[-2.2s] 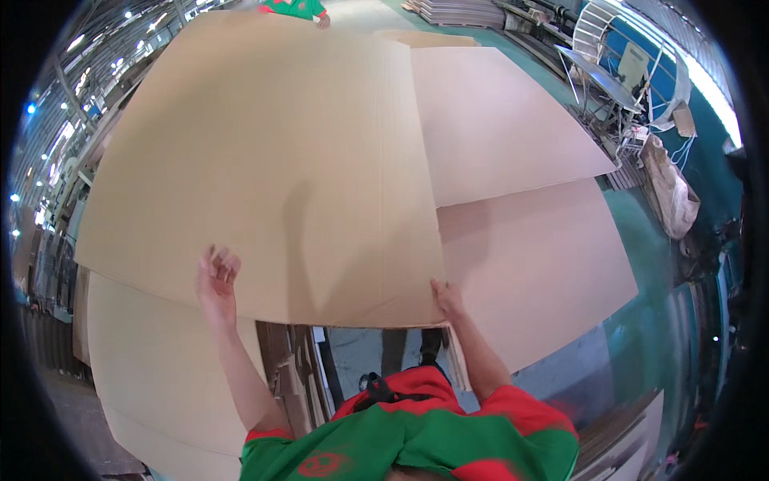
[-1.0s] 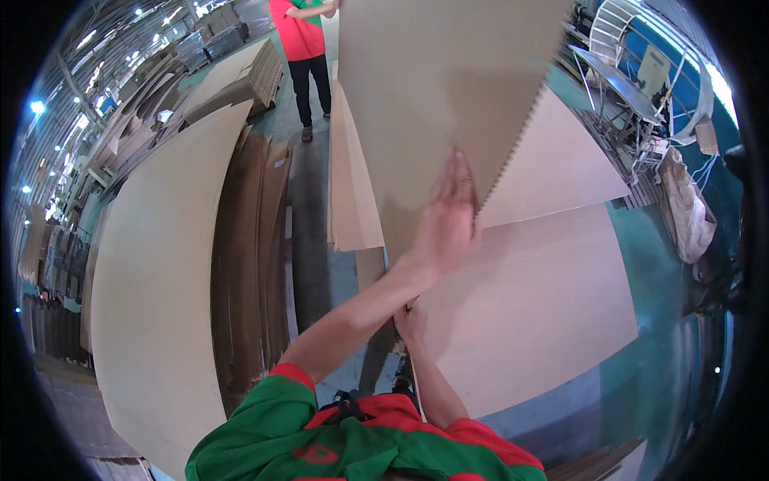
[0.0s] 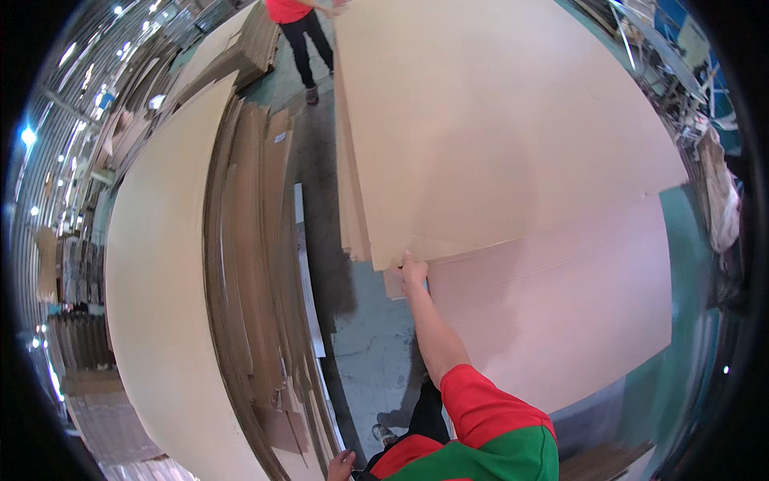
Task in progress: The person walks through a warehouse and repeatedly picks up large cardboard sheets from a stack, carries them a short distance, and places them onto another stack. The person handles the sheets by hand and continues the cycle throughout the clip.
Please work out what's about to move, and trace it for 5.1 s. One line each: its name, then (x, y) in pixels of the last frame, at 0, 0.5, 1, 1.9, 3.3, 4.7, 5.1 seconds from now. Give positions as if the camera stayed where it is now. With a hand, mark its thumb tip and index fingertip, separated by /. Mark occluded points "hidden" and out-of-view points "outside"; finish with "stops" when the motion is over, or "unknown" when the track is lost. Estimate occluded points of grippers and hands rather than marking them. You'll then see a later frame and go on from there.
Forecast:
large brown cardboard sheet: (499, 126) (415, 135) stops
bundle of large cardboard sheets: (162, 283) (162, 283) (162, 283) (187, 335) (226, 335) (224, 324) (221, 331)
left hand: (350, 455)/(346, 452) (344, 471)/(344, 472) outside (250, 466)/(257, 460) (257, 464)/(267, 453) (247, 469)/(252, 456) (238, 467)/(243, 457)
right hand: (406, 252)/(408, 254) (392, 257)/(391, 256) (351, 403)/(356, 400) (250, 456)/(253, 446) (404, 431)/(422, 418) (422, 434)/(439, 429) (425, 445)/(438, 441)

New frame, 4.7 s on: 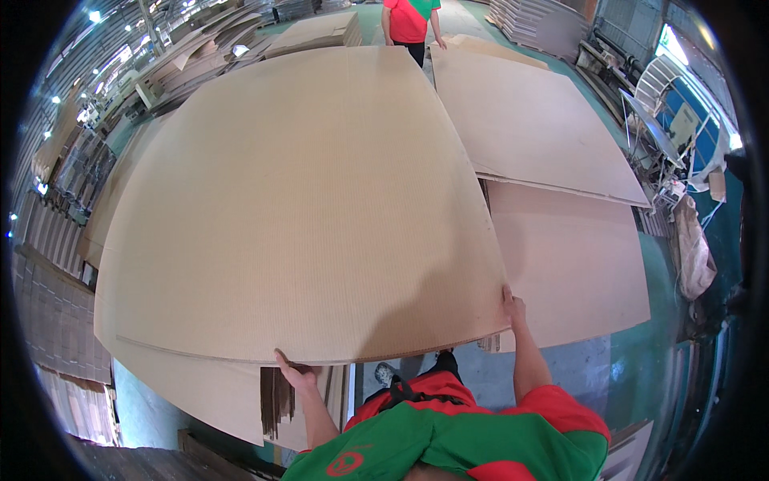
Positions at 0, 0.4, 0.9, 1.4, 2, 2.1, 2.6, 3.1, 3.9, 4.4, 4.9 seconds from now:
bundle of large cardboard sheets: (306, 202) (304, 204) (349, 179) (343, 170) (447, 114) (452, 112) (415, 84) (384, 29) (555, 77) (522, 119) (539, 120)
left hand: (274, 353)/(283, 342) (260, 350)/(267, 342) (302, 352)/(305, 343) (273, 347)/(278, 335) (288, 291)/(286, 288) (287, 288)/(283, 286) (173, 175)/(176, 171) outside (456, 131)/(452, 146) (451, 163)/(443, 170) (458, 197)/(442, 171)
right hand: (505, 285)/(506, 302) (512, 288)/(510, 306) (537, 250)/(535, 271) (547, 235)/(548, 255) (590, 206)/(589, 225) (586, 209)/(586, 228) (527, 240)/(520, 258) (437, 221)/(420, 228) (458, 146)/(453, 148) (442, 217)/(440, 222) (516, 200)/(503, 211)

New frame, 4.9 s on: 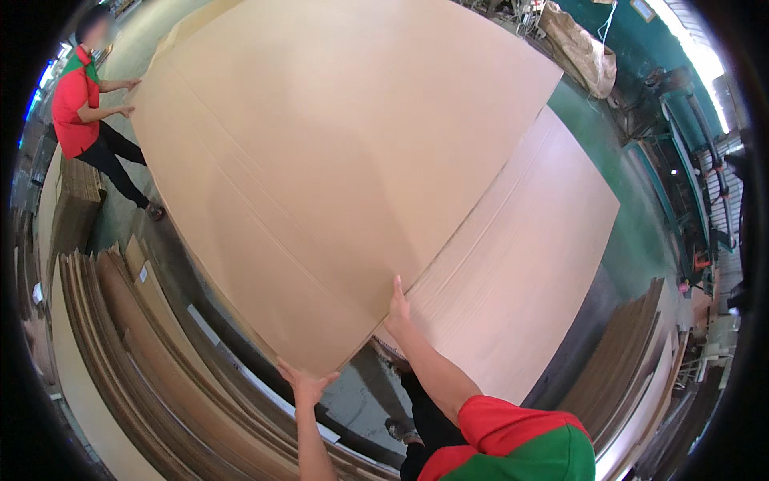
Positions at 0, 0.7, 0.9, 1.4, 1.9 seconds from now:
bundle of large cardboard sheets: (336, 156) (197, 234) (196, 258) (212, 371) (212, 371)
left hand: (333, 376)/(279, 358) (328, 365)/(272, 349) (313, 358)/(269, 348) (364, 470)/(337, 463) outside
right hand: (398, 277)/(388, 288) (379, 268)/(367, 269) (377, 266)/(370, 268) (415, 373)/(420, 374) (389, 460)/(394, 456)

